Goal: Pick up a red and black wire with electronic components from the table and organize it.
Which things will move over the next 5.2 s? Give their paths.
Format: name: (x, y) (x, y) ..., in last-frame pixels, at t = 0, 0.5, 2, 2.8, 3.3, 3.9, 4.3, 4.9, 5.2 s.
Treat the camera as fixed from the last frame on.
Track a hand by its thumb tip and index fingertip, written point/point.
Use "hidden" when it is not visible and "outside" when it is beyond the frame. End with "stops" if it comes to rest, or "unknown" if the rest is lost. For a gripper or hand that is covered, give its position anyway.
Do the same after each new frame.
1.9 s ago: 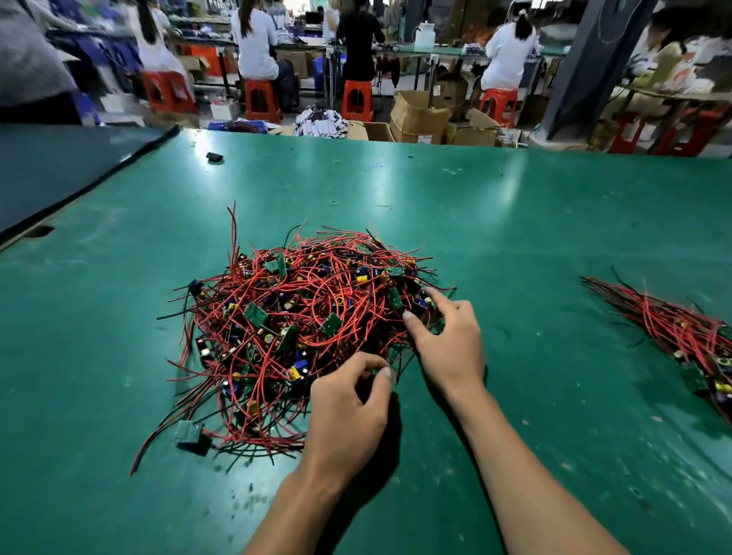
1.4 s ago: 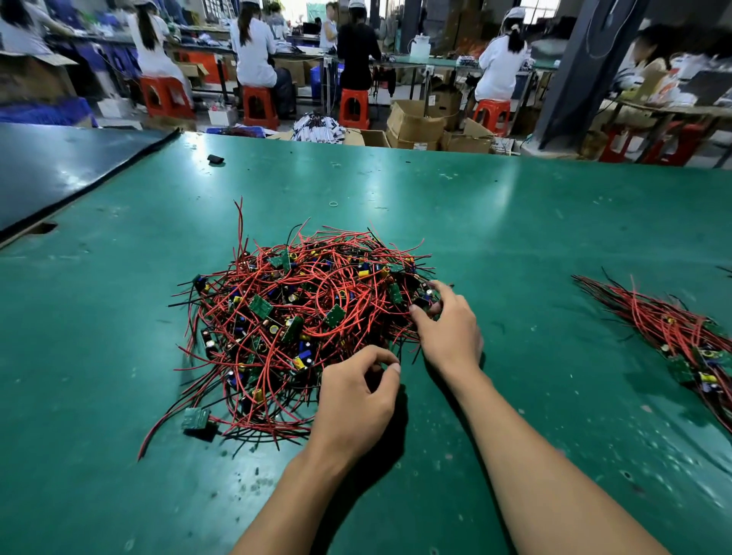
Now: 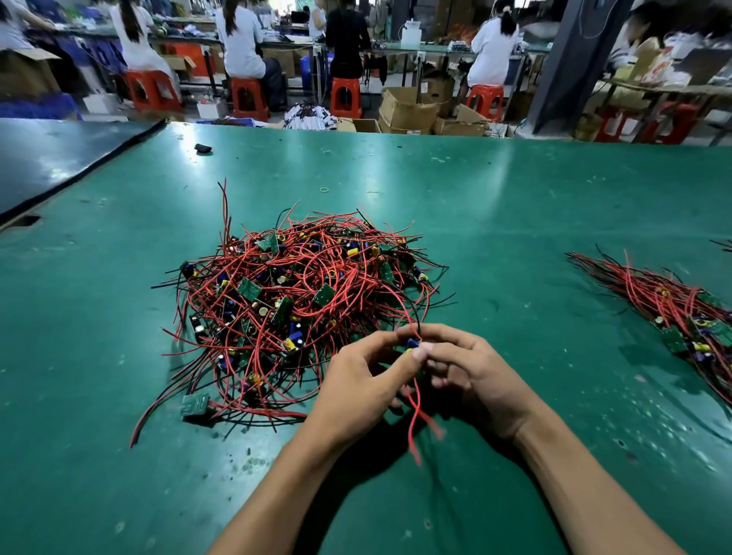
small circuit board with red and black wires: (414, 347) (419, 367) (413, 373) (413, 373) (399, 380) (401, 376) (404, 388) (401, 342) (405, 337)
left hand: (421, 351)/(423, 336) (438, 378)/(427, 349) (411, 362)/(422, 367) (416, 362)/(424, 373) (414, 363)/(417, 377) (411, 358)/(417, 370) (418, 371)/(420, 383) (398, 318)/(405, 321) (408, 318)/(407, 315)
right hand: (419, 351)/(398, 337) (431, 327)/(421, 328) (415, 330)/(416, 339) (416, 328)/(405, 348) (468, 296)/(453, 313) (405, 343)/(402, 358) (470, 306)/(464, 321) (416, 346)/(414, 351) (409, 344)/(404, 336)

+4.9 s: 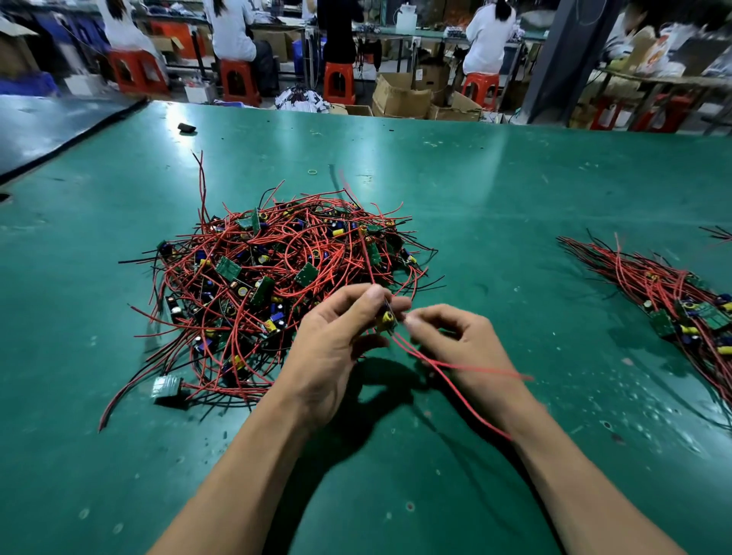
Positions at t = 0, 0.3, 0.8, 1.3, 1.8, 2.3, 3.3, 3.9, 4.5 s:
small circuit board with red and black wires: (385, 318) (388, 312) (413, 350) (418, 366) (405, 366) (403, 376) (402, 379) (409, 388) (430, 321)
left hand: (382, 294)/(390, 298) (393, 293)/(392, 291) (413, 338)/(409, 343) (420, 355)/(429, 350) (412, 349)/(412, 352) (409, 346)/(408, 353) (413, 354)/(412, 362) (423, 367)/(419, 375) (395, 313)/(419, 312)
right hand: (402, 325)/(400, 331) (394, 322)/(390, 314) (407, 319)/(420, 338) (410, 324)/(415, 330) (403, 333)/(399, 333) (407, 315)/(415, 324) (409, 321)/(415, 343) (479, 282)/(482, 305) (414, 319)/(417, 314)

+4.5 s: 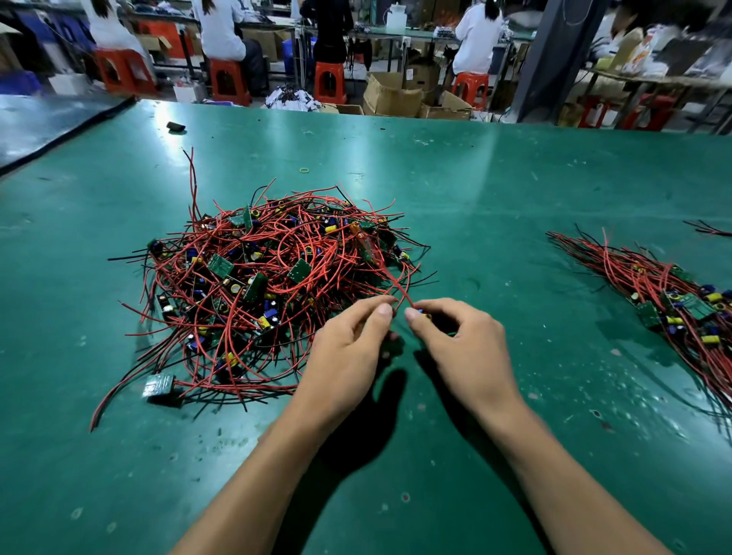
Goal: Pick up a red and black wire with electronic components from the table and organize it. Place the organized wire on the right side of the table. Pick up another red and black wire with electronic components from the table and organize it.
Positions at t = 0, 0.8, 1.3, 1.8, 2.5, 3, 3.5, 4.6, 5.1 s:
small circuit board with red and black wires: (421, 314) (453, 311) (532, 317) stops
small circuit board with red and black wires: (401, 255) (401, 255) (401, 255) (413, 278) (416, 330) (421, 350) (408, 357) (393, 376) (391, 376)
left hand: (387, 307)/(410, 306) (367, 348)/(368, 344) (381, 348)/(382, 353) (355, 317)/(368, 317) (405, 360)/(411, 327) (411, 355)/(423, 353) (402, 343)/(411, 338) (407, 359)/(410, 374) (403, 355)/(411, 372)
right hand: (406, 313)/(409, 309) (418, 330)/(424, 326) (391, 330)/(390, 286) (393, 297)/(393, 304) (428, 295)/(429, 312) (411, 321)/(419, 334) (400, 325)/(397, 317) (423, 305)/(425, 305) (432, 295)/(431, 301)

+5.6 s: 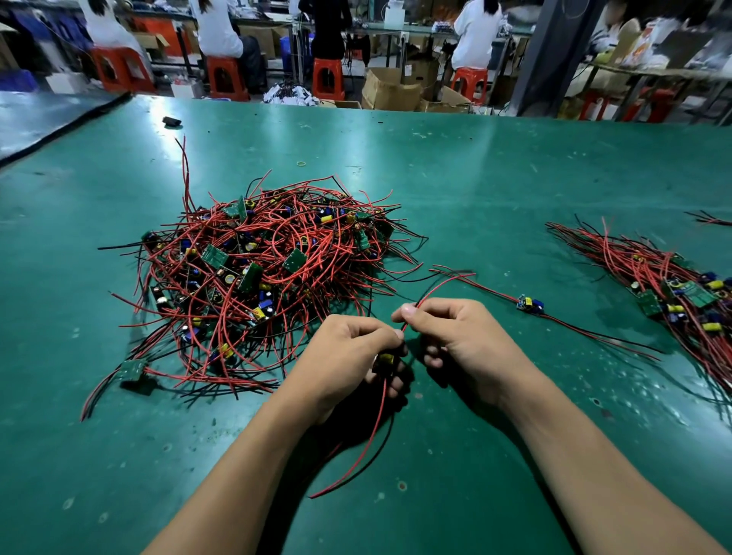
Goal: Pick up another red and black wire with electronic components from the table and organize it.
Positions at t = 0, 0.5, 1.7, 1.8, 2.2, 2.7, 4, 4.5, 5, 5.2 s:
small circuit board with red and black wires: (385, 360) (386, 364) (399, 293) (412, 294) (431, 292) (431, 339) (396, 358) (400, 371) (394, 360) (391, 360)
left hand: (401, 336)/(405, 356) (406, 342)/(408, 361) (391, 293)/(390, 285) (403, 302)/(398, 289) (413, 326)/(409, 294) (420, 328)/(428, 331) (413, 331)/(403, 347) (420, 339)/(405, 356) (401, 325)/(402, 337) (397, 329)/(400, 336)
right hand: (399, 308)/(396, 326) (450, 269)/(447, 283) (415, 280)/(400, 286) (423, 278)/(407, 283) (433, 275)/(419, 281) (402, 312)/(389, 318) (408, 302)/(401, 310) (442, 276)/(432, 279) (405, 306)/(394, 314) (396, 317)/(390, 320)

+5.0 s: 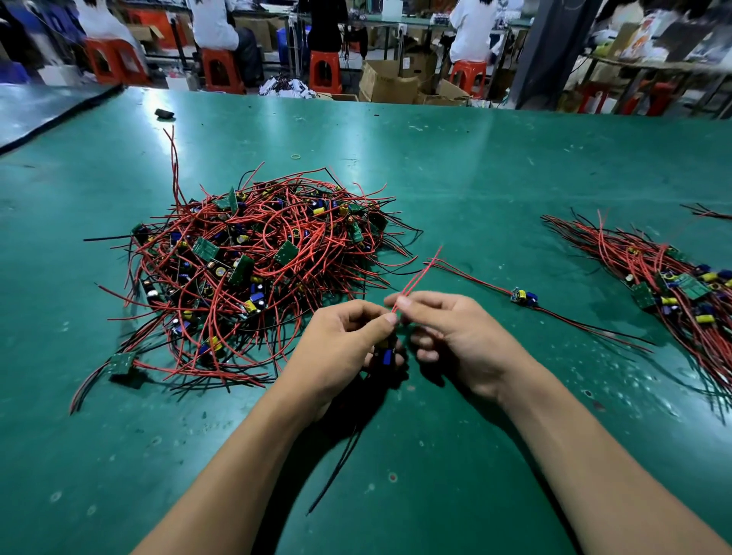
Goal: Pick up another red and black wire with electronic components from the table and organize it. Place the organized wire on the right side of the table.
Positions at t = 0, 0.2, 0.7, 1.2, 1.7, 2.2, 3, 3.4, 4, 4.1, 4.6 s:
small circuit board with red and black wires: (385, 352) (382, 353) (388, 367) (388, 362) (401, 321) (481, 307) (518, 300) stops
small circuit board with curled red and black wires: hidden hidden hidden hidden hidden hidden hidden (360, 218) (410, 251) (432, 257) (398, 327)
left hand: (394, 318)/(395, 330) (390, 322)/(393, 329) (405, 337)/(402, 346) (403, 329)/(402, 340) (350, 267)/(412, 300) (351, 277)/(396, 305) (367, 294)/(383, 306) (369, 300)/(380, 306) (369, 303)/(377, 305) (372, 303)/(378, 303) (396, 312)/(404, 305)
right hand: (398, 299)/(387, 308) (389, 310)/(383, 313) (441, 272)/(435, 272) (447, 262)/(432, 271) (397, 287)/(417, 300) (458, 297)/(472, 276) (400, 307)/(397, 301) (355, 227)/(363, 228) (412, 242)/(397, 244) (430, 262)/(404, 260) (400, 320)/(385, 311)

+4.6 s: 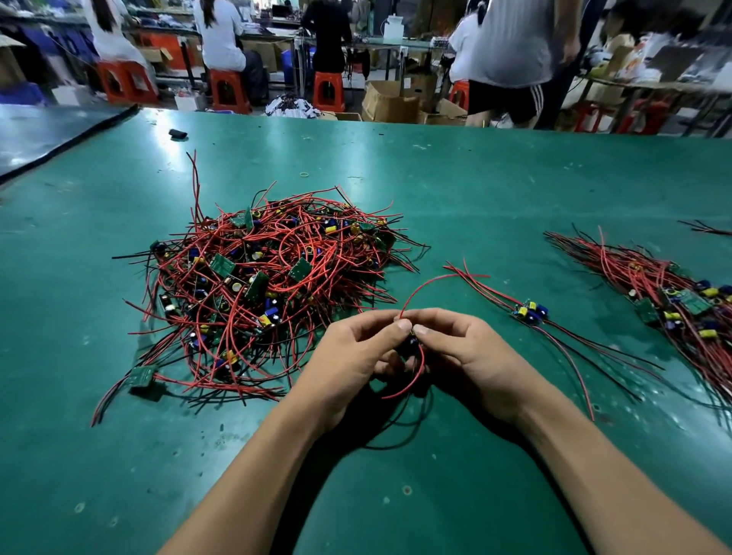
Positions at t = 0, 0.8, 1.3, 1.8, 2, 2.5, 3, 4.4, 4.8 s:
small circuit board with curled red and black wires: (409, 341) (408, 334) (415, 332) (404, 331) (411, 321) (422, 320) (404, 324) (439, 192) (439, 192)
left hand: (407, 327)/(414, 319) (391, 311)/(403, 327) (405, 337)/(399, 327) (398, 339)/(387, 332) (401, 341)/(390, 332) (415, 329)/(413, 319) (414, 337)/(428, 318) (360, 314)/(359, 314) (362, 308)/(367, 302)
right hand: (411, 335)/(396, 325) (413, 337)/(407, 311) (421, 329)/(414, 312) (407, 363)/(397, 319) (417, 324)/(401, 319) (426, 309)/(406, 327) (399, 320)/(395, 322) (382, 280)/(383, 270) (362, 254)/(375, 255)

